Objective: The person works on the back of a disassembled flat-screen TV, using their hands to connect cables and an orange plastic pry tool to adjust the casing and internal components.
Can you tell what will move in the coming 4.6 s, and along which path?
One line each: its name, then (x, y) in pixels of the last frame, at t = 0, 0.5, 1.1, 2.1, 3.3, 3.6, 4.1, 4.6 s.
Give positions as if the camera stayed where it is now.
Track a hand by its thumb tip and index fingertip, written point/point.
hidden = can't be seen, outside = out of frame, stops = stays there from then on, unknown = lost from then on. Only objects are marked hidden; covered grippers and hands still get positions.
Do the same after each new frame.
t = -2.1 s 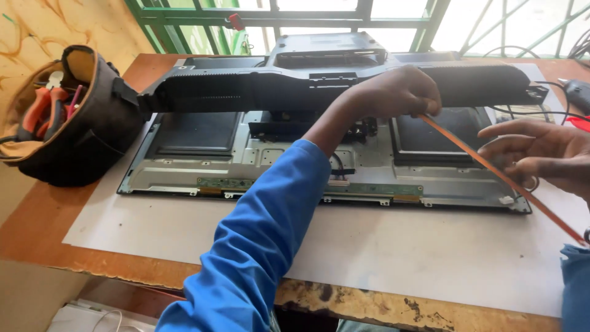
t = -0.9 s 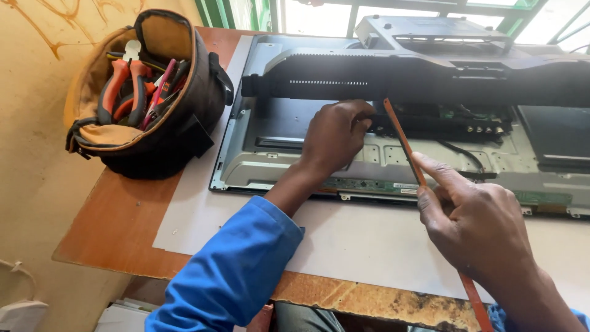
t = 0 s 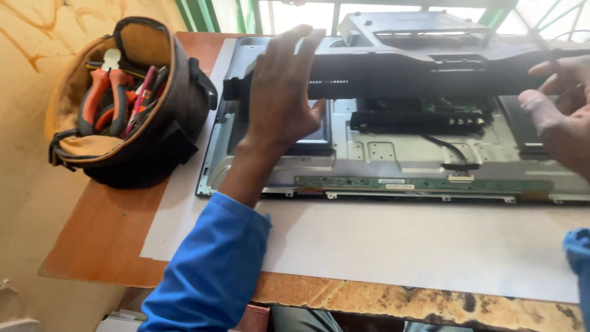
black plastic TV back cover: (442, 53) (435, 52) (423, 81) (428, 108) (419, 122) stops
orange blade pry tool: (553, 63) (555, 76) (557, 90) (558, 148) (551, 162) (549, 158) (478, 133) (508, 179)
left hand: (318, 98)/(320, 33) (327, 99)/(326, 65) (311, 135)/(309, 99) (308, 190)/(312, 154) (303, 207)/(318, 159) (302, 207)/(317, 159) (319, 210)/(316, 159) (319, 210)/(314, 163)
right hand: (525, 94)/(532, 77) (516, 97)/(531, 60) (542, 148)/(562, 103) (535, 198)/(559, 153) (527, 212)/(546, 173) (530, 206)/(541, 164) (467, 141)/(469, 140) (482, 216)/(503, 166)

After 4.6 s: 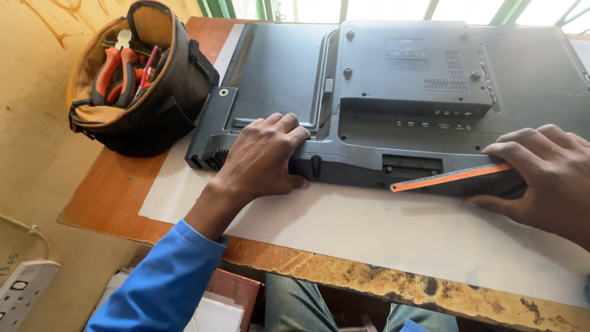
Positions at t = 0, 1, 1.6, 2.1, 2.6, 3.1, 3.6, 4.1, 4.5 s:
black plastic TV back cover: (410, 107) (444, 38) (431, 40) (405, 50) stops
orange blade pry tool: (493, 169) (540, 50) (515, 47) (438, 126) (381, 174) (361, 182) (356, 184) stops
left hand: (304, 187)/(302, 142) (337, 101)/(339, 87) (350, 98)/(360, 95) (345, 95)/(353, 92) (348, 94)/(356, 88) (347, 97)/(349, 100) (347, 99)/(349, 100) (346, 96)/(353, 92) (345, 95)/(354, 89)
right hand: (464, 205)/(490, 155) (505, 106)/(532, 53) (497, 99)/(519, 47) (427, 113)/(420, 118) (367, 154)/(370, 110) (366, 178)/(364, 121) (358, 177)/(361, 121) (357, 171)/(363, 121) (354, 171)/(360, 122)

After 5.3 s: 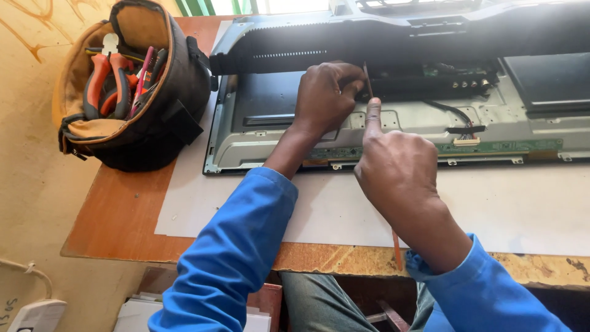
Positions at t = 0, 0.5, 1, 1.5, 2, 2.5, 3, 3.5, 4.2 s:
orange blade pry tool: (382, 164) (383, 173) (378, 174) (382, 176) (384, 171) (391, 184) (389, 176) (395, 173) (391, 180)
right hand: (385, 156)/(375, 101) (384, 165)/(373, 107) (379, 159)/(371, 105) (371, 124)/(370, 77) (372, 128)/(367, 79) (374, 135)/(373, 105) (376, 127)/(368, 79) (378, 131)/(369, 84) (378, 134)/(368, 88)

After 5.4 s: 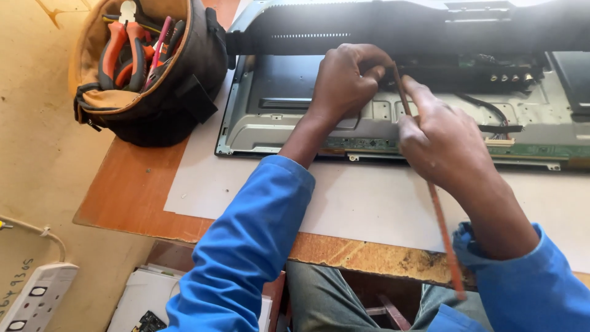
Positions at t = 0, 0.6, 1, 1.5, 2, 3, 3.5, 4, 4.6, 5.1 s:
orange blade pry tool: (428, 177) (414, 167) (416, 178) (417, 161) (418, 180) (501, 124) outside outside outside (527, 74)
black power cable with white connector: hidden hidden hidden hidden hidden outside outside outside outside (484, 65)
left hand: (379, 72)/(394, 72) (385, 75)/(393, 71) (386, 75)/(391, 72) (387, 77)/(393, 74) (384, 75)/(391, 71) (395, 74)/(395, 68) (496, 72)/(487, 71) outside outside (477, 40)/(472, 59)
right hand: (408, 120)/(404, 76) (408, 128)/(400, 81) (411, 133)/(399, 84) (406, 119)/(399, 78) (408, 132)/(398, 86) (476, 84)/(460, 40) outside outside outside (492, 75)/(489, 71)

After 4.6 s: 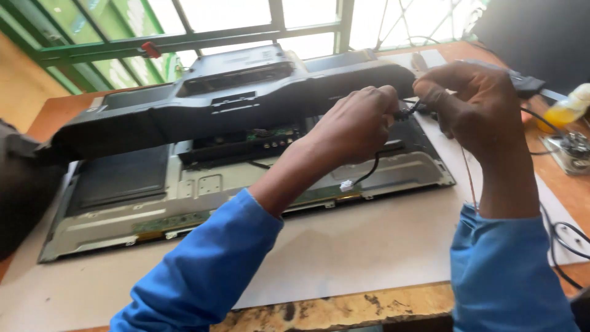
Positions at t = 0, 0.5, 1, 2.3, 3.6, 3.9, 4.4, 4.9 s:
orange blade pry tool: (461, 143) (243, 151) (224, 163) (215, 177) (230, 220) (231, 221) (226, 226) (222, 226)
black power cable with white connector: (410, 111) (194, 156) (243, 180) (263, 186) (255, 200) (264, 202) (288, 200) (289, 202)
left hand: (381, 120)/(386, 124) (180, 140)/(190, 151) (119, 143)/(150, 151) (174, 153)/(186, 156) (128, 145)/(143, 155) (162, 168)/(155, 180) (182, 154)/(192, 154) (188, 153)/(188, 156)
right hand: (416, 88)/(415, 90) (220, 156)/(226, 151) (198, 149)/(208, 154) (189, 163)/(199, 170) (197, 175)/(199, 159) (197, 175)/(198, 157) (197, 179)/(197, 157) (200, 181)/(197, 159)

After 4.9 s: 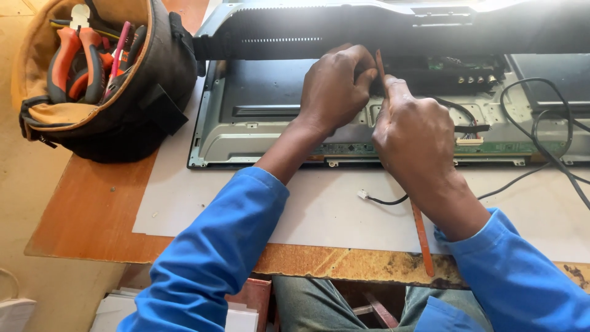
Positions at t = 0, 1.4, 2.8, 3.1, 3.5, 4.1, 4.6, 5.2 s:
orange blade pry tool: (404, 161) (407, 164) (406, 171) (407, 168) (407, 170) (404, 176) (401, 169) (403, 156)
left hand: (370, 71)/(365, 76) (368, 73)/(367, 82) (368, 72)/(376, 63) (367, 71)/(375, 64) (369, 70)/(375, 63) (368, 70)/(374, 63) (368, 73)/(372, 77) (369, 73)/(373, 77)
right hand: (393, 104)/(386, 79) (390, 104)/(383, 78) (389, 103)/(383, 84) (390, 106)/(383, 85) (391, 104)/(384, 87) (388, 107)/(384, 88) (386, 115)/(383, 82) (391, 107)/(384, 78)

